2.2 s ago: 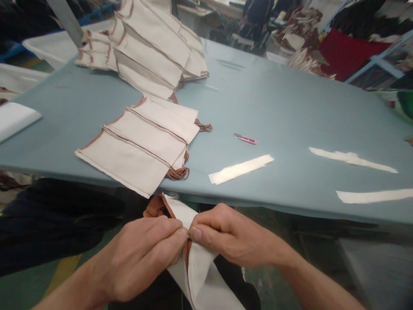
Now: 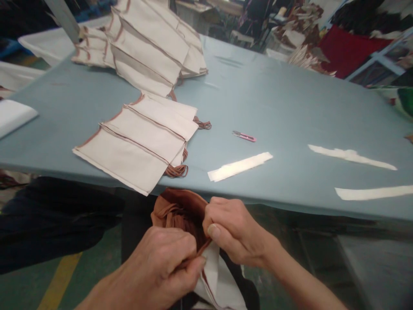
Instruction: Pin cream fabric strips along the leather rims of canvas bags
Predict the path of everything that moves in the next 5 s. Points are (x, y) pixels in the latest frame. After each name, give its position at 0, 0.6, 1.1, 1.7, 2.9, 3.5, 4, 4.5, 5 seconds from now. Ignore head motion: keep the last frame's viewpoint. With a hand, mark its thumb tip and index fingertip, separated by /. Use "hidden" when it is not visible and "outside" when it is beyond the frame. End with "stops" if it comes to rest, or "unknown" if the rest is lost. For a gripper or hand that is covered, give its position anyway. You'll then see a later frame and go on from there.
cream canvas bag with brown leather rim: (197, 250) (197, 267) (189, 264) (175, 234) (186, 215) (199, 212) stops
cream fabric strip: (240, 166) (240, 166) (240, 166) (240, 166) (240, 156) (247, 157) (263, 158) (309, 143) (266, 142)
left hand: (189, 251)/(177, 278) (183, 246)/(176, 280) (141, 253)/(141, 288) (179, 237)/(174, 262) (194, 198)/(194, 211) (211, 192)/(215, 178) (210, 192)/(216, 177) (211, 190)/(215, 177) (223, 193)/(224, 184)
right hand: (207, 227)/(218, 242) (167, 204)/(183, 227) (179, 211)/(172, 222) (183, 246)/(189, 250) (218, 170)/(218, 179) (248, 154)/(248, 166) (298, 130)/(294, 132) (324, 109)/(321, 112) (268, 111)/(279, 112)

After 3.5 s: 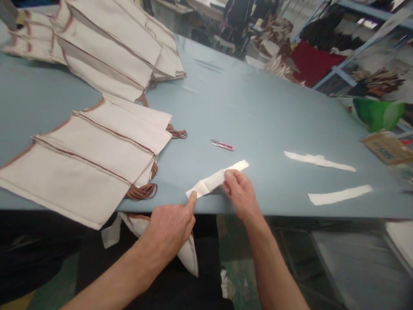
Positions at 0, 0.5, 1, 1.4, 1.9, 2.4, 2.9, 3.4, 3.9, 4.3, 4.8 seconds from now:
cream canvas bag with brown leather rim: (169, 243) (169, 243) (169, 243) (169, 243) (169, 243) (169, 243) (147, 284) (135, 279) (137, 276) (133, 269) (130, 267)
cream fabric strip: (218, 179) (243, 167) (283, 152) (236, 165) (131, 302) (143, 303) (127, 271) (116, 290) outside outside (116, 298)
left hand: (185, 214)/(191, 196) (184, 213)/(192, 194) (185, 211)/(192, 193) (195, 218)/(200, 203) (159, 254)/(184, 222) (167, 275)/(170, 290) (129, 257)/(140, 270) (133, 279)/(129, 302) (133, 272)/(139, 289) (130, 257)/(130, 282) (133, 253)/(124, 286)
right hand: (222, 170)/(224, 182) (273, 140)/(270, 141) (295, 120)/(293, 122) (239, 126)/(248, 131) (185, 192)/(197, 222) unknown

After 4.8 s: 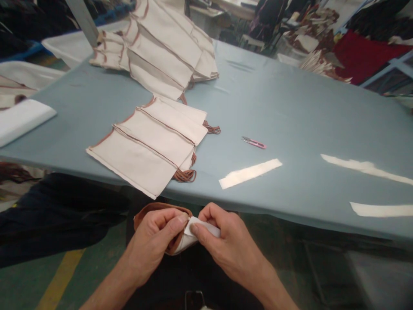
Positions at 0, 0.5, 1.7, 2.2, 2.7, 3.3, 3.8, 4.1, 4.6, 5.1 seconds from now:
cream canvas bag with brown leather rim: (177, 231) (179, 227) (178, 234) (184, 239) (190, 253) (193, 257) (190, 261) (187, 267) (187, 267) (178, 263)
cream fabric strip: (203, 228) (201, 225) (191, 238) (192, 252) (190, 277) (192, 282) (196, 277) (191, 290) (189, 288) (189, 305)
left hand: (190, 214)/(181, 239) (188, 216)/(184, 234) (183, 230)/(186, 235) (186, 232)/(181, 237) (176, 238)/(172, 247) (180, 240)/(176, 252) (185, 237)/(178, 252) (185, 248)/(176, 257) (180, 241)/(172, 256) (174, 251)/(179, 267)
right hand: (194, 225)/(202, 232) (192, 222)/(200, 229) (181, 228)/(193, 234) (176, 239)/(191, 241) (187, 237)/(179, 234) (188, 236)/(190, 240) (192, 227)/(200, 245) (200, 239)/(199, 247) (195, 231)/(196, 245) (168, 276)/(190, 255)

